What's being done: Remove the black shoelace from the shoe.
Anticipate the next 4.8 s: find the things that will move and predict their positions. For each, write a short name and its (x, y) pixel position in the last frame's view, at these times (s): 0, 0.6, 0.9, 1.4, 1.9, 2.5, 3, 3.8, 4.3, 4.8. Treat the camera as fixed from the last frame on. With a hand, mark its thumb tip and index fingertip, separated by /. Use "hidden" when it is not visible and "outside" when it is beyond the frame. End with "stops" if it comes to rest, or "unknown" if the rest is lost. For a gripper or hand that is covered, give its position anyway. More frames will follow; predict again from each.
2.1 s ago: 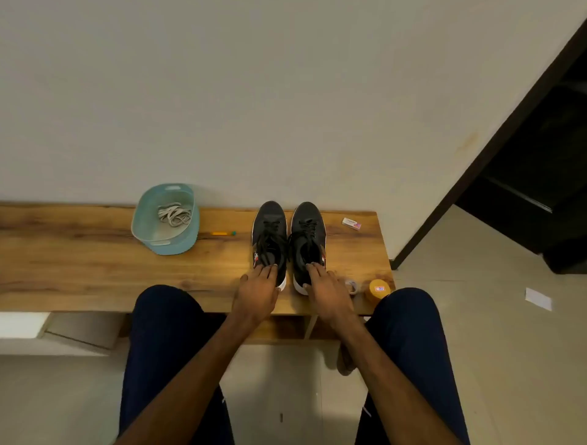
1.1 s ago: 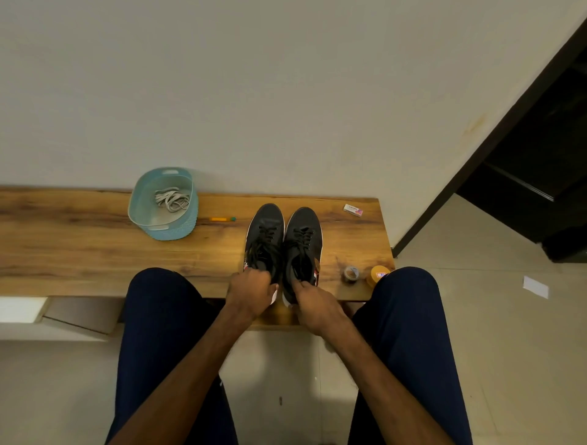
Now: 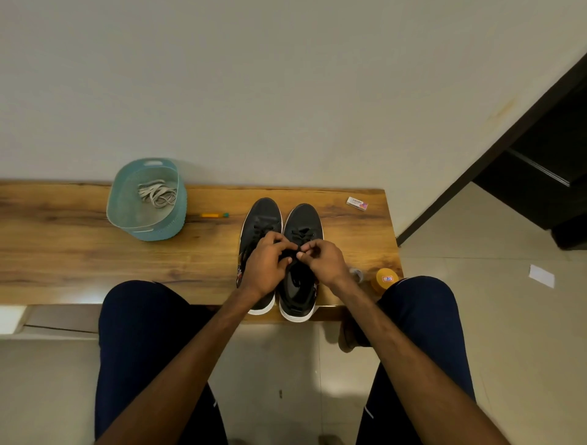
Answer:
black shoelace: (301, 242) (304, 239) (327, 227) (306, 240) (305, 240) (298, 234) (291, 245) (303, 241) stops
left hand: (290, 260)/(295, 245) (287, 254)/(295, 234) (297, 263)/(294, 237) (296, 254)/(295, 248) (293, 252)/(297, 245) (282, 224)/(292, 227) (266, 230)/(260, 223) (300, 259)/(295, 254) (298, 258)/(296, 250) (292, 253)/(292, 249)
right hand: (298, 254)/(301, 252) (307, 241)/(305, 244) (374, 196)/(364, 197) (304, 262)/(309, 245) (304, 248)/(304, 247) (315, 233)/(314, 225) (301, 255)/(303, 252) (304, 259)/(305, 250) (299, 261)/(302, 257) (308, 248)/(306, 259)

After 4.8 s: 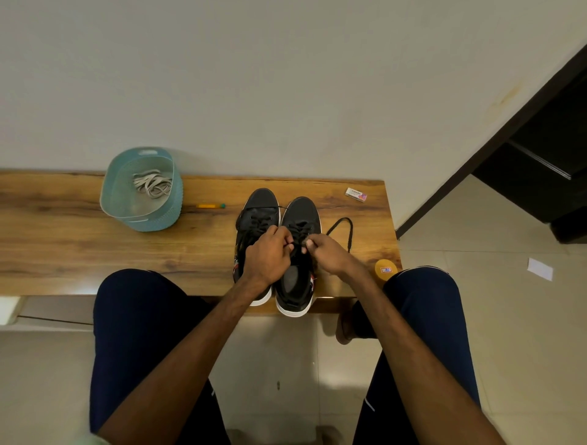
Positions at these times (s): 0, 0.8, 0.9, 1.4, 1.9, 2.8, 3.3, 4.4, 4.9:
black shoelace: (300, 234) (302, 235) (297, 234) (264, 233) (299, 234) (301, 228) (297, 229) (285, 231) (291, 230)
left hand: (290, 243)/(289, 240) (288, 233)/(292, 241) (277, 216)/(282, 226) (186, 197)/(188, 202) (289, 243)/(286, 228) (294, 230)/(294, 224) (284, 220)/(281, 216) (249, 210)/(245, 207) (273, 222)/(269, 220)
right hand: (306, 239)/(303, 250) (297, 268)/(316, 254) (297, 267)/(315, 258) (297, 250)/(308, 244) (307, 244)/(328, 229) (307, 251)/(314, 249) (305, 252)/(313, 251) (304, 253)/(313, 251) (304, 253)/(312, 246)

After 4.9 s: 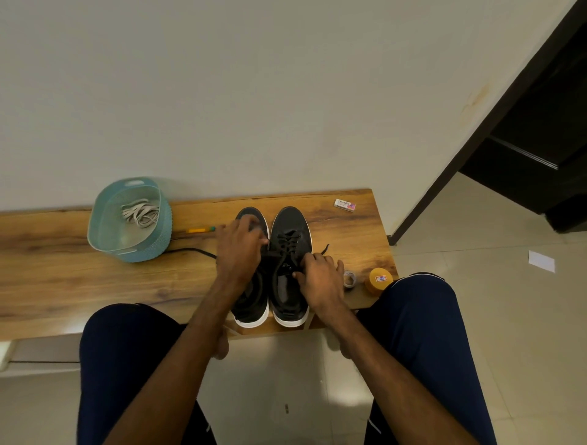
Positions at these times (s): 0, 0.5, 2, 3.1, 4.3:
left hand: (261, 241)/(257, 239) (276, 253)/(276, 243) (273, 265)/(247, 243) (274, 267)/(240, 239) (274, 267)/(239, 241)
right hand: (295, 270)/(303, 261) (295, 270)/(303, 262) (292, 245)/(289, 252) (284, 256)/(285, 247) (313, 231)/(314, 222)

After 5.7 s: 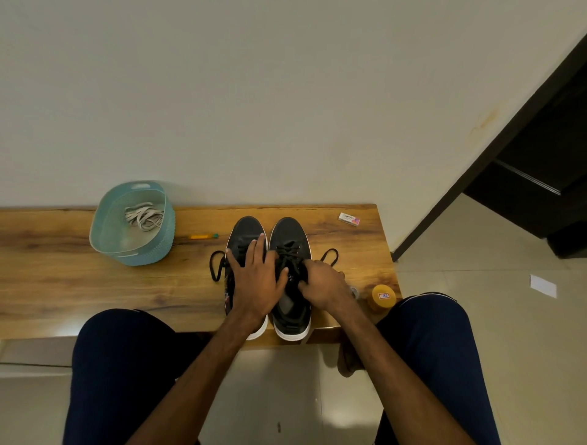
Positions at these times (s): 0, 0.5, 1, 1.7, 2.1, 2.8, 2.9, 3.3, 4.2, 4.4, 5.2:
black shoelace: (288, 256) (291, 257) (288, 255) (289, 254) (265, 254) (262, 254) (266, 255) (279, 253) stops
left hand: (283, 268)/(273, 260) (286, 264)/(283, 255) (277, 249)/(279, 247) (279, 259)/(281, 256) (227, 231)/(226, 228) (225, 235)/(224, 236) (239, 243)/(235, 236) (260, 247)/(258, 241) (285, 275)/(272, 269) (284, 273)/(274, 269) (273, 273)/(248, 250)
right hand: (299, 282)/(302, 267) (298, 284)/(308, 258) (295, 283)/(303, 273) (294, 283)/(302, 272) (296, 282)/(304, 271) (295, 281)/(301, 271) (295, 281)/(302, 270) (298, 280)/(304, 270) (289, 262)/(287, 255) (291, 266)/(289, 264) (288, 257)/(290, 256)

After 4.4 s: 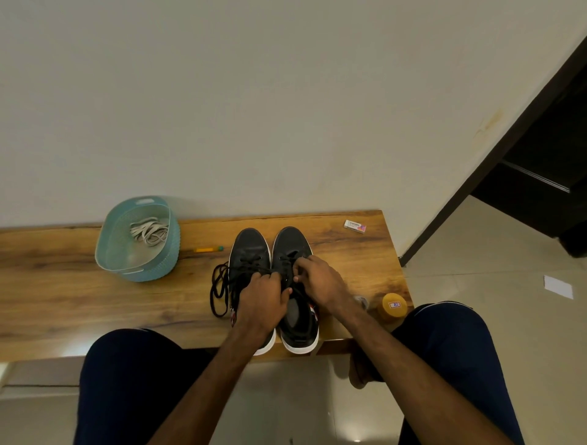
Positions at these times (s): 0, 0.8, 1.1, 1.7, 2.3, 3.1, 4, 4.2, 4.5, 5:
black sneaker with white sole: (249, 275) (249, 275) (249, 275) (249, 275) (249, 275) (249, 275) (241, 292) (234, 289) (233, 283) (233, 283)
left hand: (291, 285)/(280, 281) (280, 285)/(253, 262) (280, 284)/(253, 259) (278, 283)/(254, 256) (277, 283)/(254, 256) (274, 281)/(260, 255) (260, 300)/(249, 264) (256, 294)/(244, 260) (291, 266)/(290, 247) (286, 265)/(285, 263)
right hand: (298, 277)/(296, 275) (294, 268)/(296, 267) (308, 249)/(305, 251) (292, 271)/(291, 260) (285, 279)/(287, 275) (288, 272)/(288, 273) (293, 294)/(303, 274) (299, 295)/(305, 277) (294, 278)/(302, 268) (307, 287)/(311, 285)

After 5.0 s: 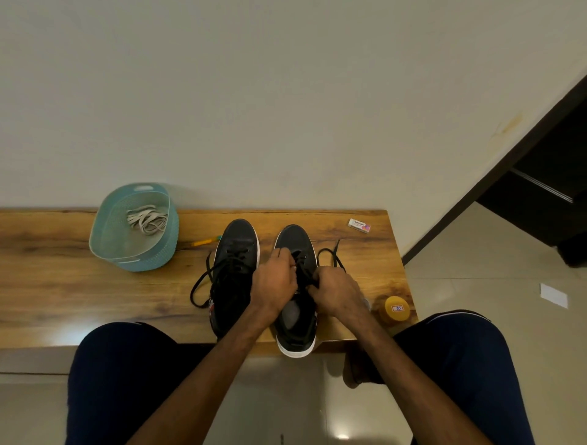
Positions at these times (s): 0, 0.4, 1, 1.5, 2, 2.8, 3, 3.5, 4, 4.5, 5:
black sneaker with white sole: (296, 290) (296, 292) (296, 291) (296, 290) (296, 291) (296, 291) (295, 290) (295, 290) (296, 298) stops
black shoelace: (299, 262) (294, 261) (283, 263) (295, 265) (295, 267) (295, 264) (284, 264) (254, 264) (229, 275) (229, 275) (256, 272)
left hand: (289, 262)/(288, 260) (282, 263)/(287, 250) (267, 247)/(269, 239) (281, 264)/(285, 260) (288, 270)/(289, 259) (287, 267)/(288, 261) (258, 253)/(261, 246) (224, 248)/(211, 241) (291, 292)/(283, 294) (283, 296)/(283, 300) (288, 297)/(281, 278)
right hand: (310, 285)/(314, 284) (311, 286)/(315, 286) (313, 285)/(315, 284) (310, 284)/(314, 285) (301, 287)/(310, 286) (300, 286)/(311, 279) (301, 286)/(309, 279) (307, 285)/(311, 282) (314, 296)/(315, 290) (294, 293)/(293, 277) (309, 276)/(311, 285)

